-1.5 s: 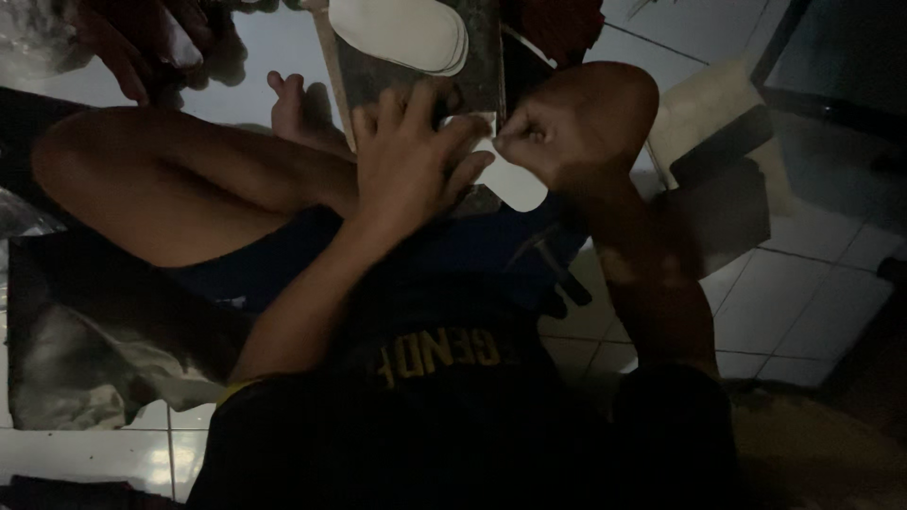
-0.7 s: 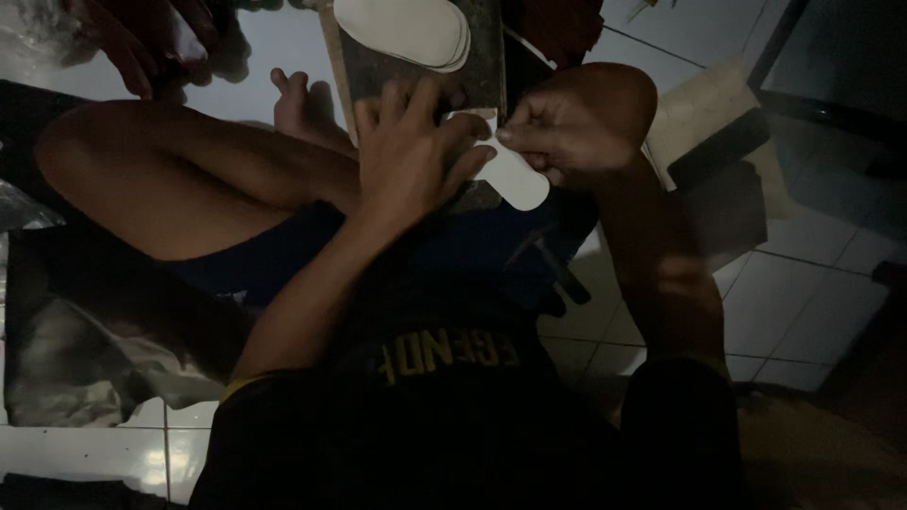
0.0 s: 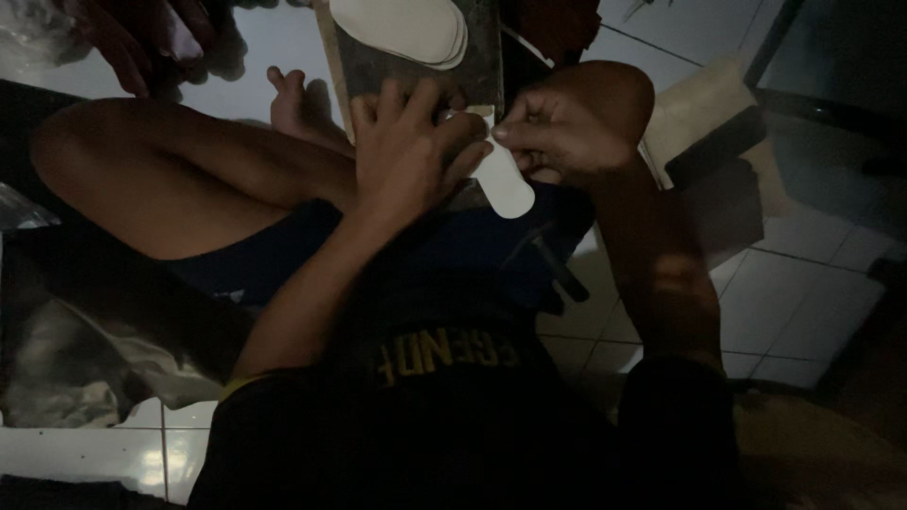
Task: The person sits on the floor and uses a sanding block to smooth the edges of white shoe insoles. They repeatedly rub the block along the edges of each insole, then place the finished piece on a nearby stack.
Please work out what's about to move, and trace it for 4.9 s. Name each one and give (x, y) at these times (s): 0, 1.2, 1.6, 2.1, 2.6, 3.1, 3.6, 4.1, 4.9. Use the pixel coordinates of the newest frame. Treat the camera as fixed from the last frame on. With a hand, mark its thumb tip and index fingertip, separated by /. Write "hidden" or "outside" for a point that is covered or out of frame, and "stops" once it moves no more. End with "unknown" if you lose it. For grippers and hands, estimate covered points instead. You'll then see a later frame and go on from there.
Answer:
white oval insole: (493, 171) (485, 176) (483, 178) (483, 177) (482, 177) (476, 179) (473, 174) stops

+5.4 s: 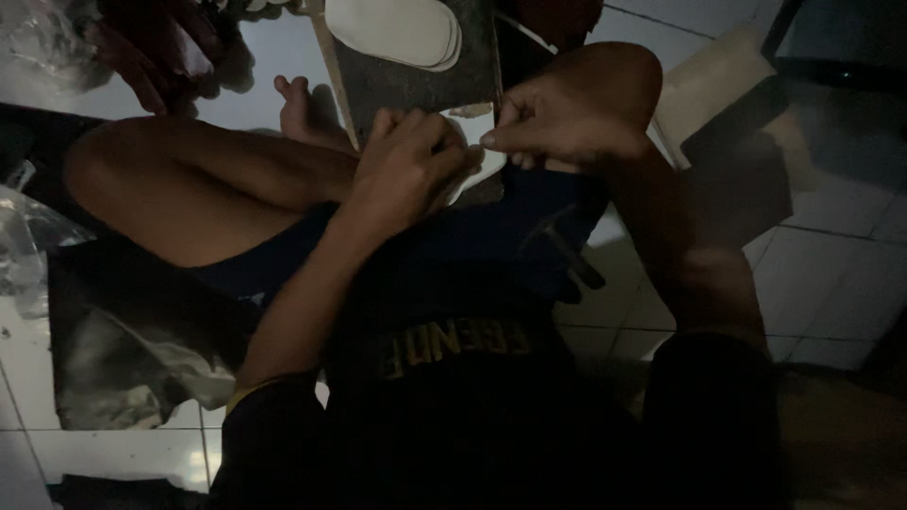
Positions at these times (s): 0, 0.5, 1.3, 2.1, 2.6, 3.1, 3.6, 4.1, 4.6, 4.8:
white oval insole: (471, 170) (476, 157) (474, 166) (469, 166) (473, 161) (478, 156) (478, 167) (493, 160) (504, 158) (499, 170)
small dark hammer: (570, 255) (570, 255) (540, 156) (520, 158) (563, 255) (559, 265) stops
left hand: (468, 170)/(480, 155) (461, 169)/(466, 144) (463, 165)/(462, 144) (471, 166)/(450, 155) (473, 164)/(461, 140) (467, 160)/(473, 138) (463, 176)/(482, 148) (469, 178)/(488, 151) (470, 169)/(481, 157) (460, 158)/(465, 143)
right hand: (484, 141)/(506, 146) (545, 240)/(576, 221) (525, 168)/(524, 152) (500, 174)/(507, 156) (554, 263)/(569, 254) (488, 118)/(486, 124) (494, 123)/(488, 139) (507, 112)/(496, 132) (524, 120)/(521, 112) (498, 155)/(503, 151)

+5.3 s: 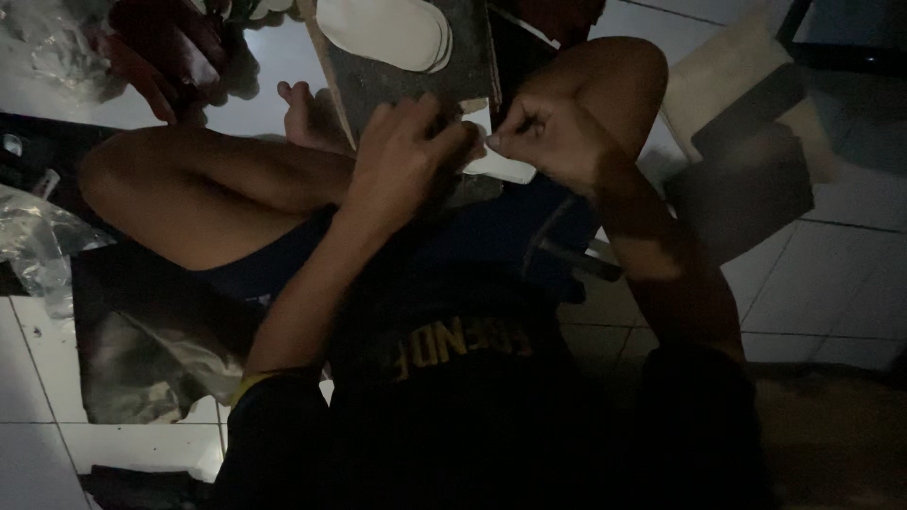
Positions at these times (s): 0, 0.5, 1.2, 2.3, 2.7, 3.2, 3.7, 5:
white oval insole: (496, 164) (497, 165) (496, 168) (499, 176) (499, 178) (496, 182) (492, 184) (482, 184)
left hand: (471, 148)/(473, 130) (474, 157)/(465, 131) (475, 155)/(466, 128) (476, 157)/(463, 131) stops

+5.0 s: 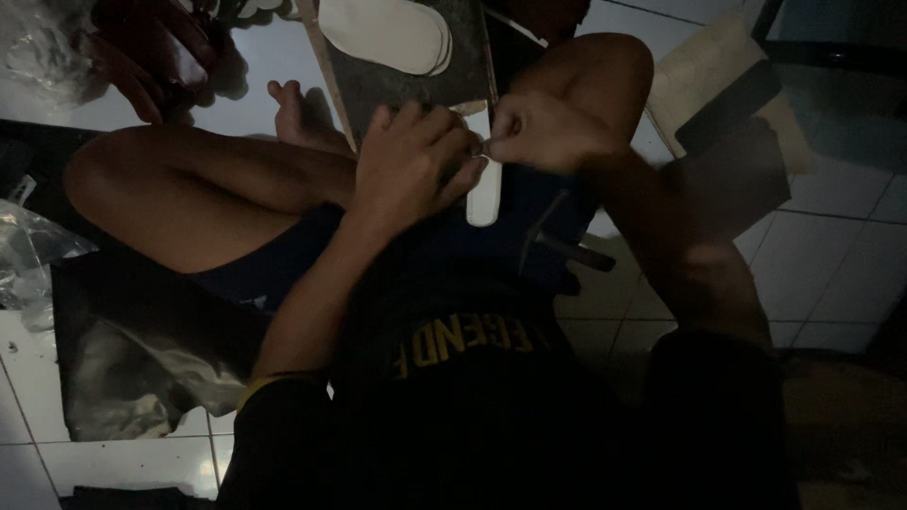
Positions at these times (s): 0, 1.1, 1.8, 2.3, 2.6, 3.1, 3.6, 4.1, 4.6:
white oval insole: (483, 188) (475, 187) (469, 185) (471, 183) (471, 178) (473, 179) (479, 162) (480, 158) (480, 149)
left hand: (476, 165)/(467, 143) (477, 164)/(468, 146) (477, 164)/(469, 151) (476, 165)/(472, 151) (472, 170)/(471, 159) (460, 180)/(469, 167) (479, 164)/(458, 155) (467, 182)/(473, 157) (478, 179)/(468, 148)
right hand: (488, 150)/(504, 146) (486, 147)/(502, 149) (488, 153)/(502, 146) (483, 152)/(501, 146) (485, 150)/(503, 151) (486, 150)/(507, 146) (491, 141)/(496, 120) (490, 138)/(494, 116) (543, 249)/(568, 216)

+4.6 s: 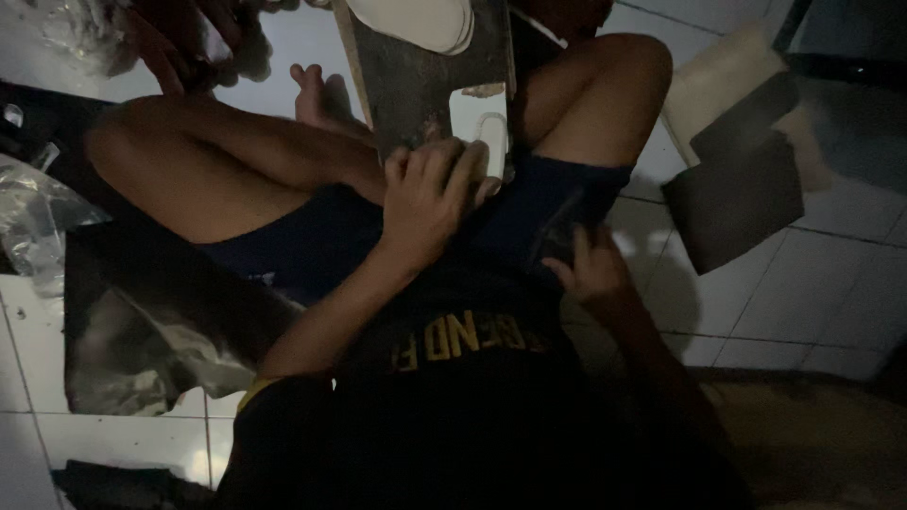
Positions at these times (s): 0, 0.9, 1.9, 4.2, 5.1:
white oval insole: (490, 149) (489, 151) (488, 141) outside hidden
small dark hammer: (578, 248) (517, 155) (537, 116) hidden (566, 260)
white oval insole: (405, 11) (405, 11) (405, 11) (405, 11) (461, 144)
left hand: (487, 178)/(479, 148) (487, 188)/(482, 164) (485, 186)/(487, 167) (365, 2)/outside (454, 145)/(465, 122)
right hand: (550, 255)/(576, 223) (507, 173)/(508, 137) (522, 145)/(525, 135) (571, 246)/(588, 219) (532, 161)/(535, 131)

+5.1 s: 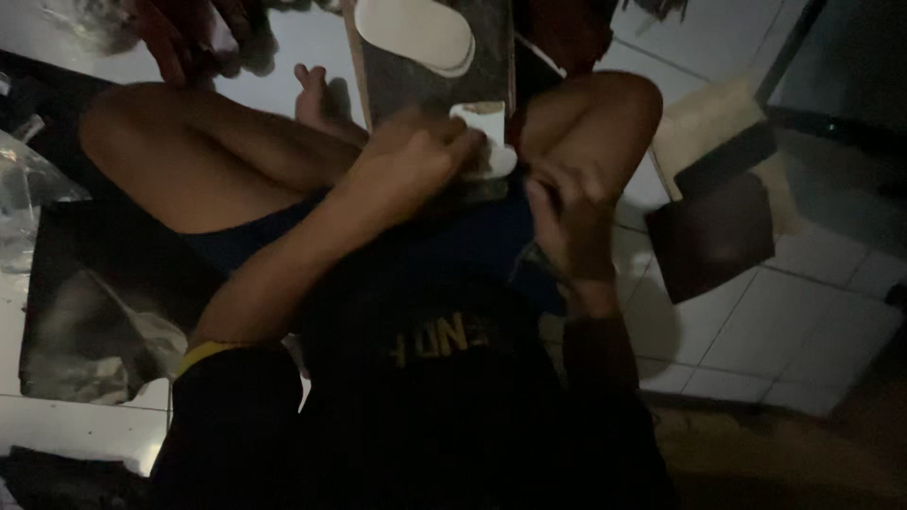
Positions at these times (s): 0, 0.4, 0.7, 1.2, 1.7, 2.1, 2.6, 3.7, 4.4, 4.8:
white oval insole: (471, 157) (472, 170) (473, 175) (484, 175) (512, 168) (531, 165) (522, 180) (515, 184) stops
left hand: (461, 159)/(475, 139) (465, 178)/(471, 144) (462, 184)/(476, 162) (462, 188)/(477, 175) (483, 188)/(496, 173) (502, 181)/(512, 169) (503, 176)/(495, 162) (503, 185)/(495, 157) (503, 181)/(492, 156) (503, 180)/(486, 158)
right hand: (531, 184)/(536, 156) (489, 173)/(490, 143) (498, 183)/(490, 160) (520, 164)/(513, 145) (521, 141)/(516, 145) (535, 134)/(524, 138) (512, 168)/(516, 166) stops

